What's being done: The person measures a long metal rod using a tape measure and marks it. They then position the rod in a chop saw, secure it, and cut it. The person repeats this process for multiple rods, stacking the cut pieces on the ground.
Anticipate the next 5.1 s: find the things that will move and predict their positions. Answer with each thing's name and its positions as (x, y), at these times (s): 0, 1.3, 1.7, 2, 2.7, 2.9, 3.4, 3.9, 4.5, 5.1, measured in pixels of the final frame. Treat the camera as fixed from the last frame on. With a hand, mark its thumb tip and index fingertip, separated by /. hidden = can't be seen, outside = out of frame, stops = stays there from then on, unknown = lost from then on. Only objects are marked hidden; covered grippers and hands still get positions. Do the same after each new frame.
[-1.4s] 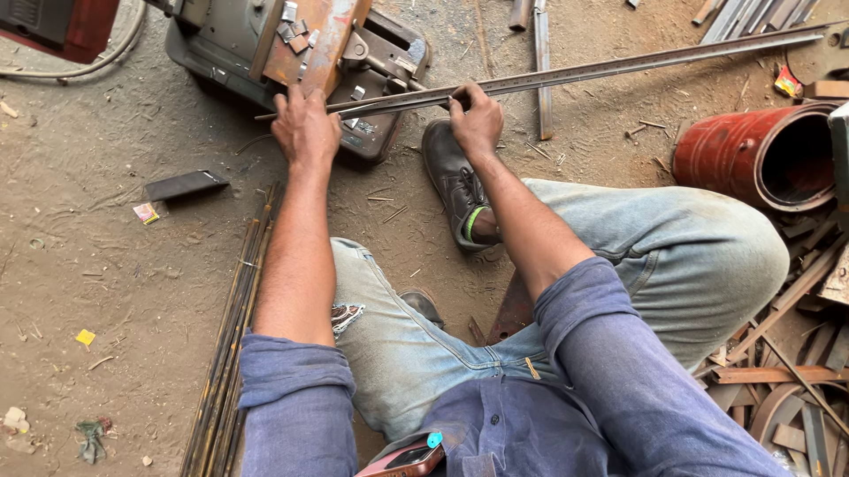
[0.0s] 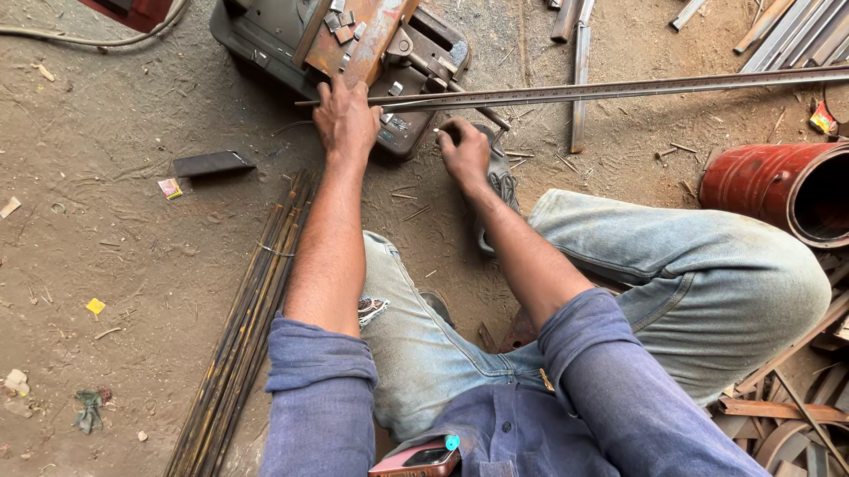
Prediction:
long angle-iron rod: (573, 91) (569, 90) (566, 90) (567, 89) (545, 93) (540, 96) (518, 91) (509, 92) (516, 91) (574, 79)
blue and white tape measure: (544, 95) (540, 93) (540, 95) (541, 94) (511, 99) (506, 102) (489, 100) (480, 100) (484, 98) (491, 120)
small white chalk piece: (439, 131) (447, 108) hidden hidden hidden hidden hidden hidden hidden hidden
left hand: (379, 113)/(360, 92) (377, 112)/(356, 93) (377, 111)/(355, 94) (369, 107)/(353, 85) (324, 117)/(302, 94) (321, 122)/(297, 99) (310, 125)/(283, 108) (318, 119)/(285, 104) (318, 118)/(290, 108) (367, 151)/(350, 135)
right hand: (442, 134)/(442, 129) (447, 110)/(448, 106) (443, 103)/(447, 108) (431, 135)/(425, 130) (400, 108)/(406, 113) (417, 127)/(414, 133) (401, 167)/(397, 163) (367, 119)/(367, 111) (374, 128)/(377, 131) (440, 177)/(431, 175)

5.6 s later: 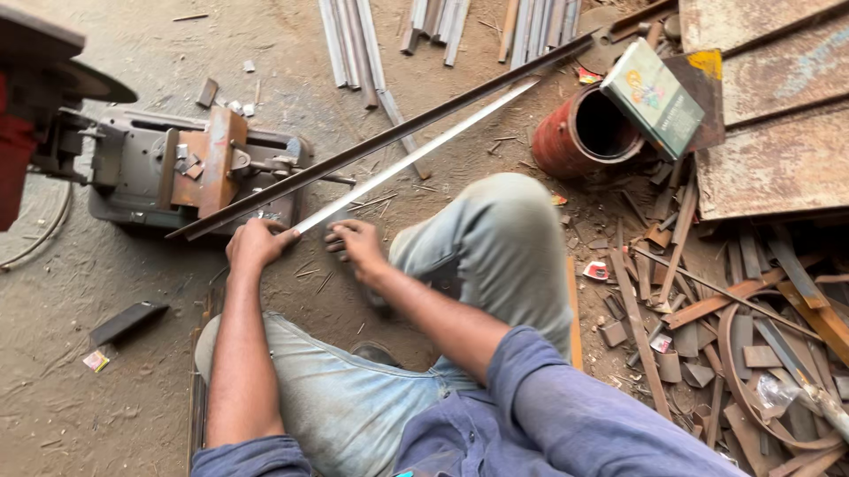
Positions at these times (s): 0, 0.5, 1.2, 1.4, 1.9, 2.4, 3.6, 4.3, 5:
blue and white tape measure: (391, 171) (368, 184) (317, 261) (329, 260) (327, 280) (352, 284) (378, 212) (368, 227) (435, 206)
left hand: (298, 235)/(281, 230) (308, 239)/(287, 239) (310, 240)/(312, 242) (314, 245)/(307, 249) (288, 256)/(291, 264) (273, 248)/(278, 265) (300, 251)/(292, 261) (259, 245)/(246, 250) (268, 245)/(253, 250)
right hand: (335, 227)/(328, 227) (331, 241)/(325, 244) (316, 279)/(317, 245) (329, 275)/(323, 248) (331, 284)/(325, 271) (347, 289)/(348, 277) (383, 219)/(369, 208) (368, 237)/(358, 223) (433, 219)/(429, 205)

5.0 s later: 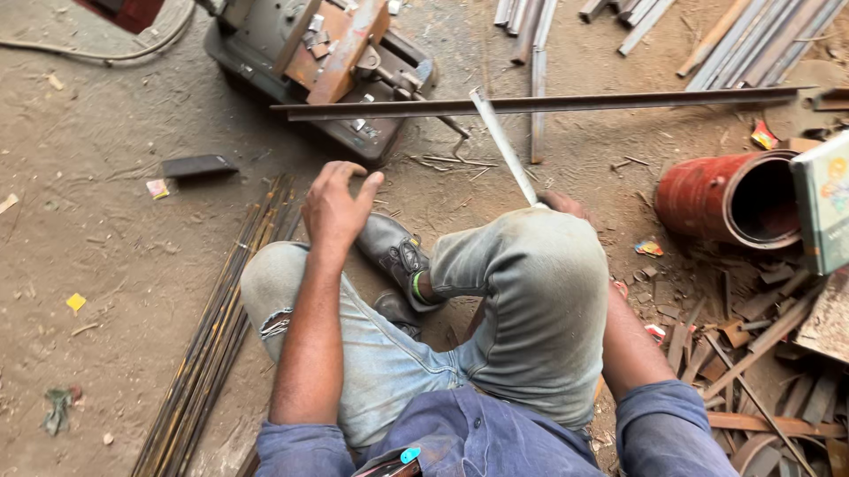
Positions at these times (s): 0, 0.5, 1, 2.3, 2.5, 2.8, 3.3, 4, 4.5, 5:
long angle-iron rod: (544, 105) (544, 105) (544, 105) (529, 100) (528, 98) (533, 97) (526, 98) (519, 109) (529, 113) (535, 120)
blue and white tape measure: (540, 205) (559, 210) (576, 222) (602, 222) (609, 219) (618, 200) (607, 206) (622, 192) (625, 182) (502, 113)
left hand: (380, 179)/(362, 176) (386, 177)/(368, 175) (389, 173)/(370, 170) (378, 134)/(370, 84) (379, 140)/(369, 87) (377, 148)/(366, 94) (362, 110)/(362, 107) (371, 130)/(358, 115) (355, 128)/(338, 116) (350, 137)/(335, 131)
right hand: (532, 217)/(534, 201) (556, 221)/(561, 213) (569, 226)/(575, 214) (597, 219)/(605, 212) (603, 217)/(612, 210) (613, 199)/(621, 195) (602, 203)/(610, 202) (625, 183)/(632, 185) (634, 164)/(636, 157) (520, 93)/(514, 76)

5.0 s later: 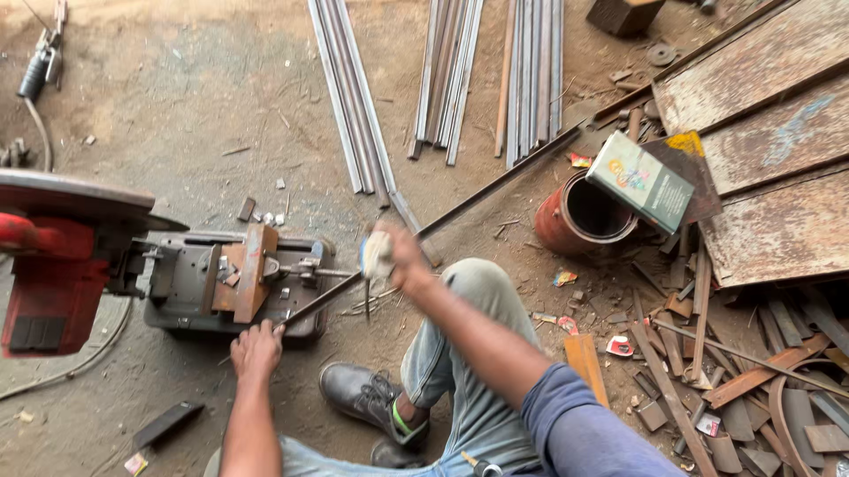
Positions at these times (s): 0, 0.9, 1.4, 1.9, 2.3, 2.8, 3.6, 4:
long angle-iron rod: (422, 235) (413, 248) (422, 245) (411, 225) (411, 220) (421, 174) (435, 173) (432, 170)
blue and white tape measure: (377, 254) (365, 295) (364, 299) (364, 288) (362, 283) (358, 307) stops
left hand: (282, 324)/(269, 326) (280, 353)/(258, 340) (284, 370)/(264, 376) (308, 374)/(288, 370) (320, 360)/(293, 355) (342, 298)/(340, 267) (372, 329)/(342, 295) (372, 331)/(350, 291)
right hand: (381, 235)/(370, 227) (363, 267)/(366, 275) (366, 279)/(372, 283) (365, 266)/(366, 270) (366, 257)/(370, 266) (351, 275)/(352, 287) (354, 282)/(353, 290) (349, 286)/(348, 291)

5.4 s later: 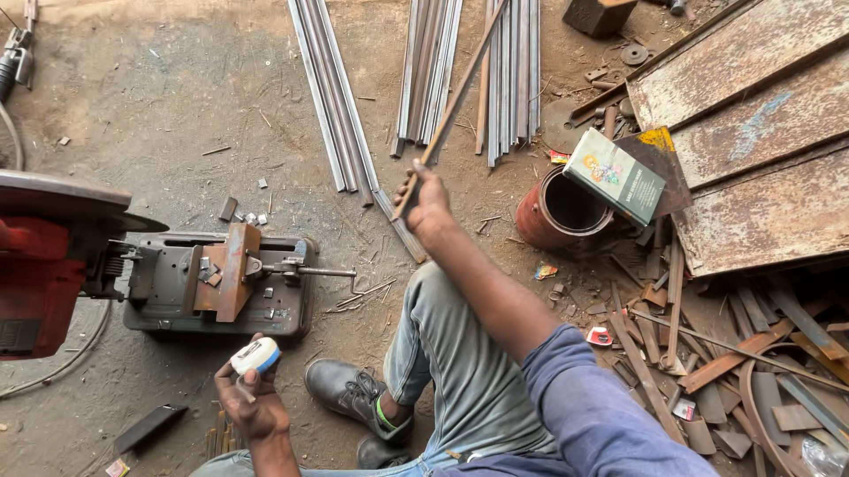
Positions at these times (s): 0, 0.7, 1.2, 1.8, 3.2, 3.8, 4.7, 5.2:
long angle-iron rod: (458, 95) (488, 119) (511, 47) (518, 27) hidden hidden hidden hidden
blue and white tape measure: (256, 356) (250, 359) (254, 368) (268, 375) (219, 324) (249, 326) (243, 365) (271, 366)
chop saw vise screw handle: (328, 272) (328, 272) (328, 272) (328, 272) (328, 272) (328, 272) (300, 258) (336, 266)
left hand: (249, 375)/(236, 354) (236, 373)/(236, 359) (242, 380)/(245, 365) (256, 385)/(250, 373) (232, 324)/(204, 321) (258, 328)/(235, 318) (252, 370)/(227, 353) (275, 369)/(258, 352)
right hand: (416, 162)/(411, 175) (472, 192)/(472, 199) (503, 132)/(503, 134) (512, 35)/(515, 21) (293, 295)/(276, 309) (294, 263)/(275, 247) (297, 273)/(288, 257) (345, 288)/(346, 281)

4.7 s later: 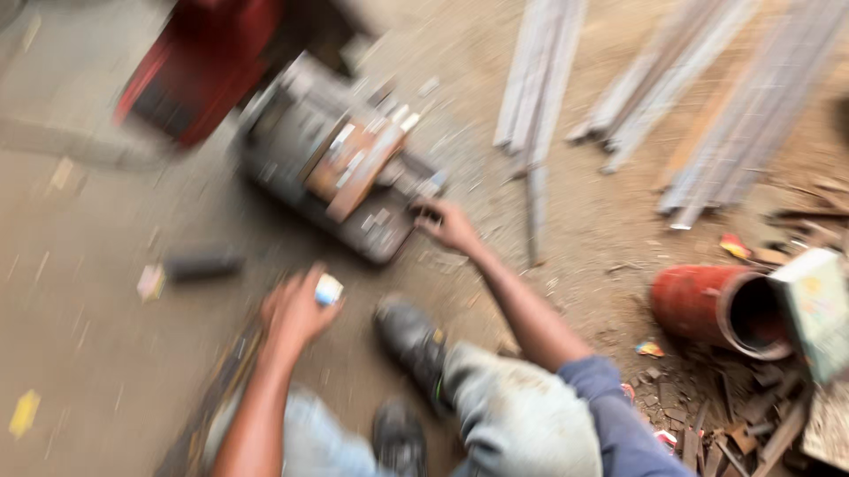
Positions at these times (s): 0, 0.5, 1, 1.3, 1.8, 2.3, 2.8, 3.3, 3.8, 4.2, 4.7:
blue and white tape measure: (326, 289) (329, 292) (336, 274) stops
chop saw vise screw handle: (427, 211) (441, 234) (443, 237) (443, 237) (432, 233) (433, 236) (428, 205) (427, 218) stops
left hand: (341, 303)/(322, 269) (337, 299)/(327, 273) (376, 286)/(368, 265) (420, 266)/(419, 261) (459, 216)/(460, 243) (459, 231)/(445, 244) (467, 205)/(434, 216) (447, 221)/(440, 221) (463, 253)/(464, 212) (454, 244)/(463, 222) (450, 237)/(470, 222)
right hand: (417, 225)/(416, 203) (444, 262)/(443, 254) (448, 268)/(450, 259) (447, 266)/(449, 256) (474, 234)/(463, 230) (453, 204)/(433, 240) (433, 209)/(436, 221) (423, 225)/(434, 232) (467, 232)/(450, 236) (463, 230)/(452, 243) (461, 242)/(461, 248)

